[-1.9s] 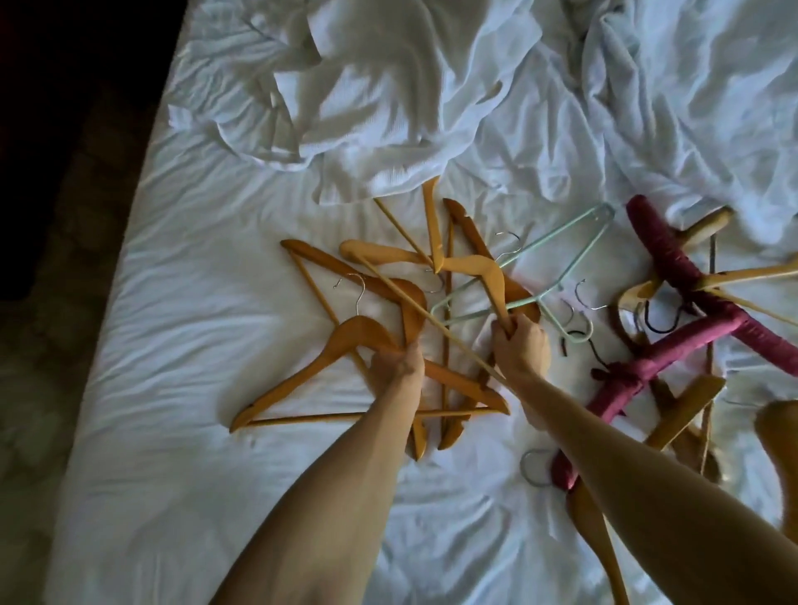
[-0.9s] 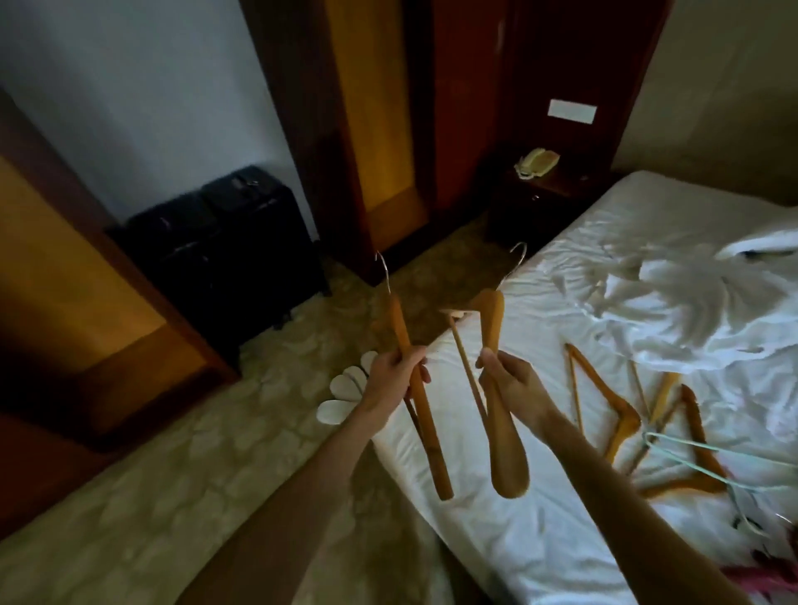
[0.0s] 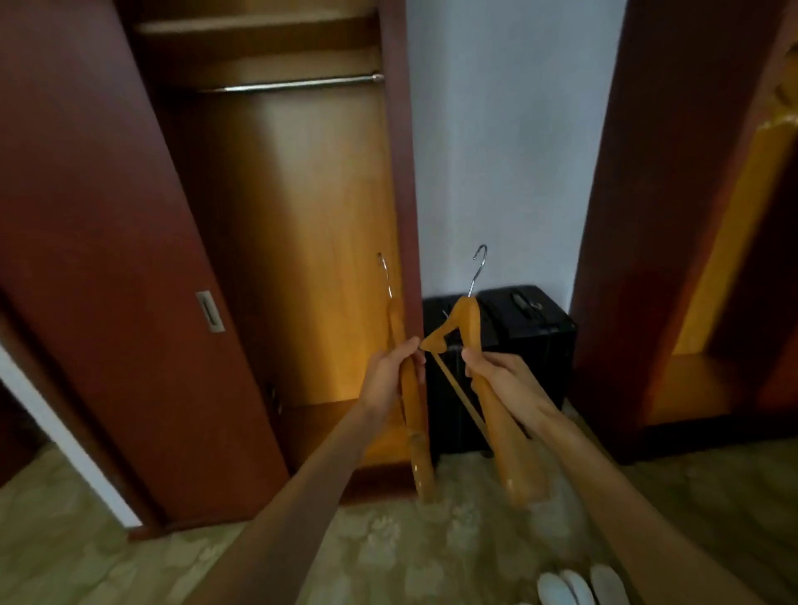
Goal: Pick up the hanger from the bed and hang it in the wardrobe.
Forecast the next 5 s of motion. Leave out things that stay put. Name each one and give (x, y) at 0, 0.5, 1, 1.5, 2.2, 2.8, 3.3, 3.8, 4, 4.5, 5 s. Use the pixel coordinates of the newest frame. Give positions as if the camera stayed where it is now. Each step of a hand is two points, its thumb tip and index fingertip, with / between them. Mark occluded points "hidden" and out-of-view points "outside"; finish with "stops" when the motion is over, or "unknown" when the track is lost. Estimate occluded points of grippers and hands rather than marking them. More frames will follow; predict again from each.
slim wooden hanger: (404, 362) (348, 208) (335, 124) (350, 114) (355, 131) (353, 136) hidden hidden hidden hidden hidden
pale broad-shouldered wooden hanger: (474, 352) (380, 198) (350, 119) (363, 114) (367, 134) (357, 138) hidden hidden hidden hidden hidden
left hand: (418, 342)/(428, 368) (358, 191)/(365, 209) (338, 106)/(342, 121) (355, 101)/(355, 112) (361, 120)/(363, 133) (351, 168)/(355, 178) (390, 315)/(386, 320) (382, 476)/(371, 474) (359, 574)/(349, 560) outside outside
right hand: (464, 349)/(467, 385) (371, 190)/(371, 207) (337, 105)/(338, 124) (353, 101)/(354, 115) (362, 128)/(362, 143) (363, 165)/(379, 166) (387, 311)/(383, 317) (374, 494)/(361, 497) outside outside unknown

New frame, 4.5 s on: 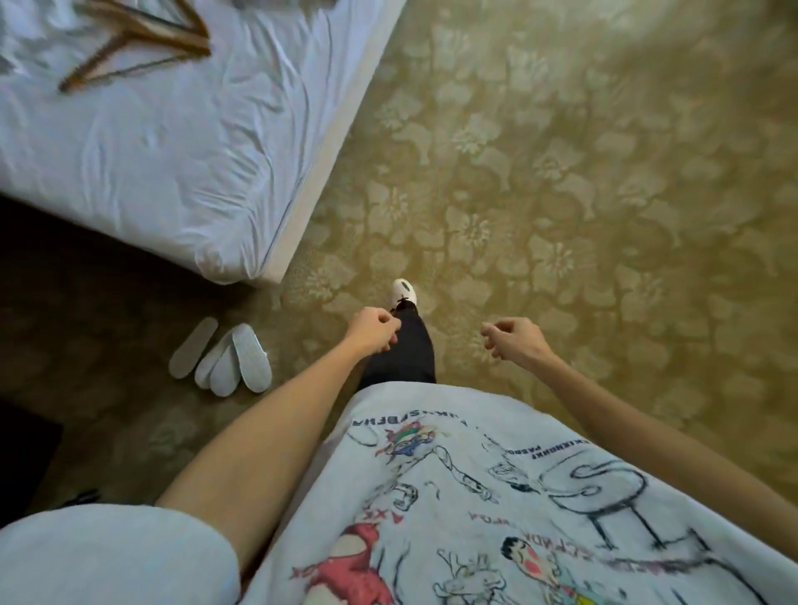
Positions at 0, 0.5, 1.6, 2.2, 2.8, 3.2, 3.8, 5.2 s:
left hand: (395, 322)/(397, 335) (373, 173)/(378, 179) outside outside outside outside outside outside
right hand: (484, 325)/(484, 339) (446, 103)/(449, 123) outside outside outside outside outside outside

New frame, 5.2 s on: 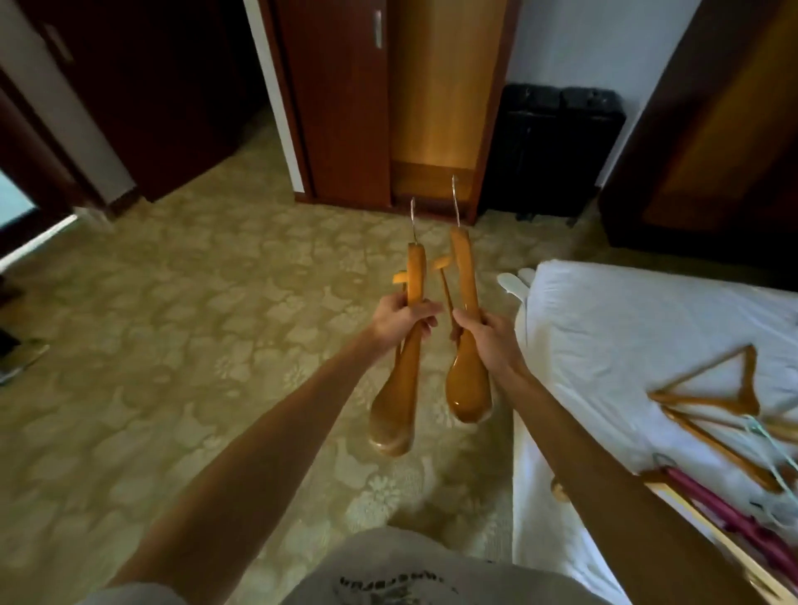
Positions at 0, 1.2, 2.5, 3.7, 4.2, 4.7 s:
broad wooden hanger with worn tip: (411, 318) (363, 78) outside outside stops
glossy broad-shouldered wooden hanger: (468, 299) (379, 48) outside hidden hidden outside
left hand: (439, 308)/(435, 315) (375, 74)/(376, 84) outside outside outside outside
right hand: (454, 309)/(450, 325) (379, 68)/(378, 78) outside unknown

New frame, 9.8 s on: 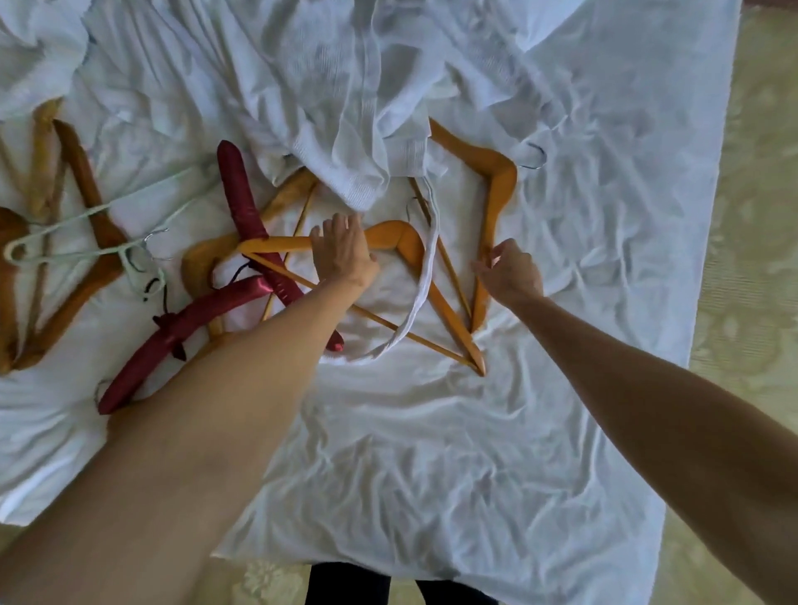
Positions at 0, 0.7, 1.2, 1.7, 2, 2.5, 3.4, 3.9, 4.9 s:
light notched wooden hanger: (397, 240) (285, 297) outside outside hidden hidden hidden hidden hidden
dark notched wooden hanger: (496, 178) (566, 208) outside hidden hidden hidden hidden hidden hidden
left hand: (371, 254)/(357, 224) (318, 336)/(295, 357) outside outside unknown
right hand: (476, 260)/(494, 256) (533, 316)/(539, 320) outside unknown

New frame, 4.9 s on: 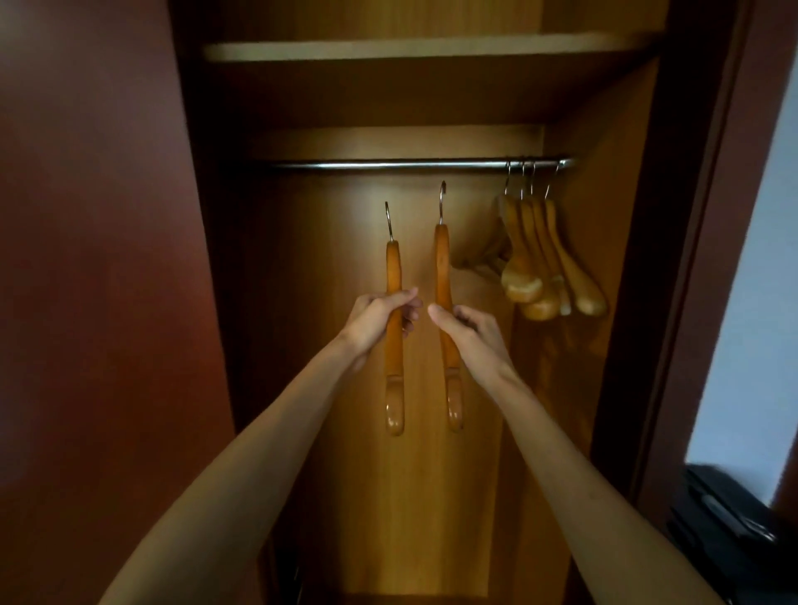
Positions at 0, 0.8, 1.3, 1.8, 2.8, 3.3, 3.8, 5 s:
light notched wooden hanger: (394, 312) (432, 221) (448, 227) (466, 237) hidden hidden hidden hidden
dark notched wooden hanger: (444, 299) (458, 222) (466, 227) (477, 236) hidden hidden hidden hidden
left hand: (415, 290)/(421, 309) (451, 206)/(449, 226) (469, 209)/(466, 225) (475, 215)/(479, 249) outside outside unknown
right hand: (428, 306)/(429, 324) (448, 222)/(442, 238) (455, 218)/(446, 229) (473, 236)/(467, 238) outside outside unknown

